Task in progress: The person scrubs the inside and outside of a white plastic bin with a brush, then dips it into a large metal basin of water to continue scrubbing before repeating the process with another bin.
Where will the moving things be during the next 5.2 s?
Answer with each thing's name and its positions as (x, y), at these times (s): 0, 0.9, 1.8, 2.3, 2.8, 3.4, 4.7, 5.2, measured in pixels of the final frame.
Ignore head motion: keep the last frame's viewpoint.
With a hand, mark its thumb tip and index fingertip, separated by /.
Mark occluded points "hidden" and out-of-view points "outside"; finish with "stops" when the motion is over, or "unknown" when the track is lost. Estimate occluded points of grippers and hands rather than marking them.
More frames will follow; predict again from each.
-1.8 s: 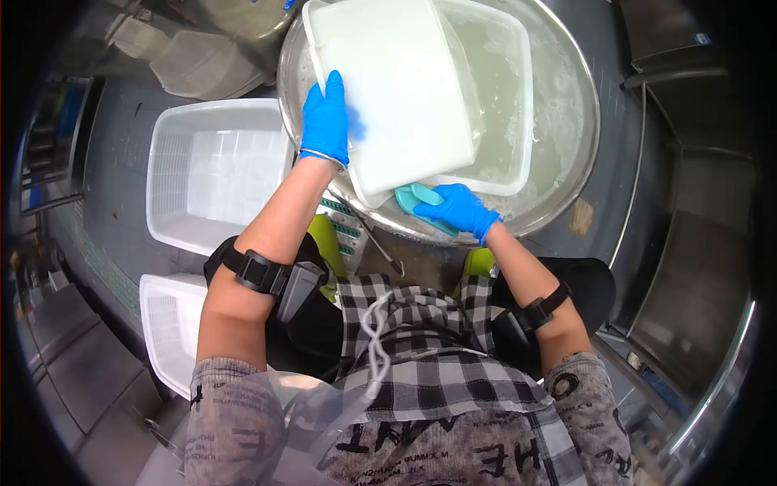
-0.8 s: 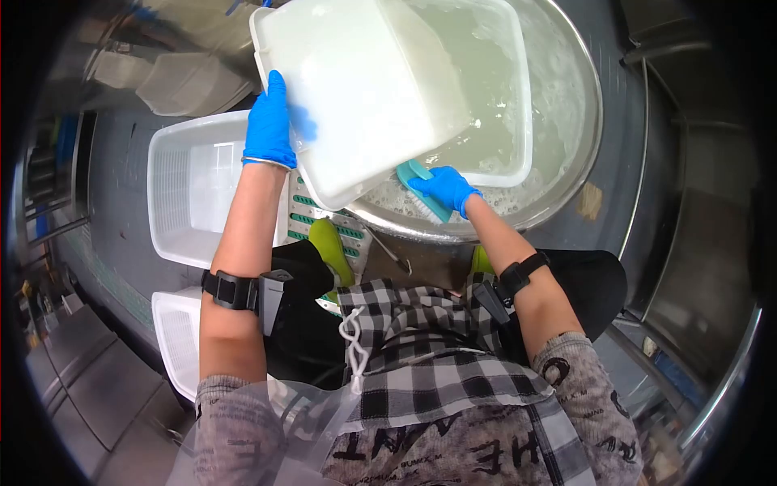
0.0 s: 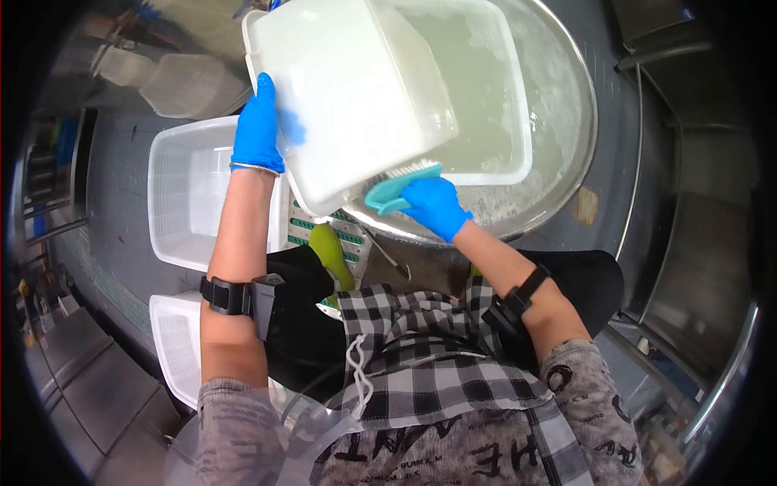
white plastic bin: (347, 100) (347, 100) (455, 40) (502, 72) (453, 52) (437, 46) (479, 20) (401, 43)
teal scrub brush: (398, 188) (408, 176) (595, 138) (622, 145) (617, 142) (610, 137) (627, 137) (618, 138)
left hand: (267, 76)/(289, 91) (273, 77)/(292, 97) (441, 15)/(418, 23) (506, 83)/(486, 66) (459, 113)/(455, 104) (417, 121)/(424, 116) outside (341, 61)/(340, 56)
right hand: (401, 202)/(407, 192) (405, 184)/(418, 177) (591, 137)/(595, 143) (621, 143)/(619, 149) (615, 140)/(613, 145) (607, 136)/(605, 142) (628, 137)/(621, 143) (619, 135)/(614, 141)

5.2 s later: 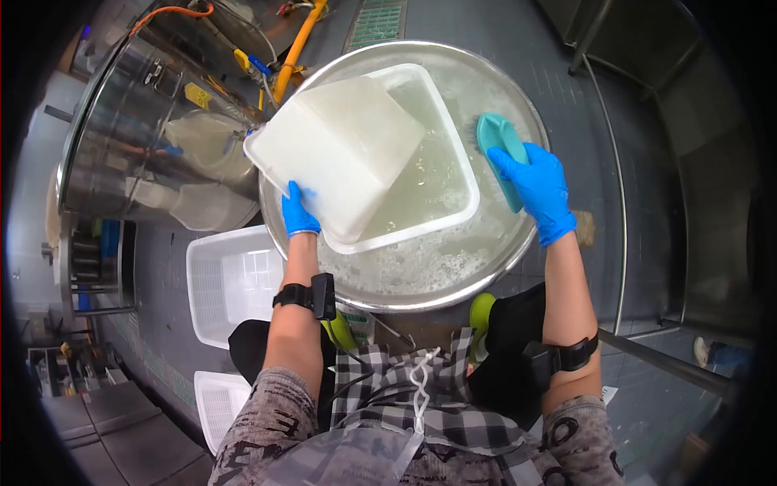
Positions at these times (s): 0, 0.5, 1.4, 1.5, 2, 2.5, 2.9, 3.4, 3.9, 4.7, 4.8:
white plastic bin: (336, 152) (349, 157) (386, 138) (392, 136) (384, 138) (385, 134) (395, 132) (381, 144) (369, 164) (363, 169) (362, 168)
teal scrub brush: (501, 156) (484, 156) (481, 159) (483, 159) (483, 160) (482, 158) (480, 157) (454, 175) (374, 114) (373, 91) (362, 127)
left hand: (294, 181)/(297, 175) (341, 209)/(339, 210) (311, 129)/(324, 125) (326, 137)/(335, 133) (345, 167)/(362, 167) (359, 161)/(360, 177) (386, 177)/(386, 190) (368, 196)/(374, 206) (330, 207)/(329, 212) (326, 202)/(325, 204) (328, 199)/(325, 201)
right hand: (493, 154)/(505, 160) (475, 156)/(489, 163) (475, 157)/(489, 164) (476, 158)/(488, 163) (476, 160)/(490, 164) (473, 159)/(488, 159) (474, 158)/(485, 160) (448, 177)/(467, 181) (370, 125)/(389, 117) (360, 95)/(376, 93) (343, 122)/(363, 125)

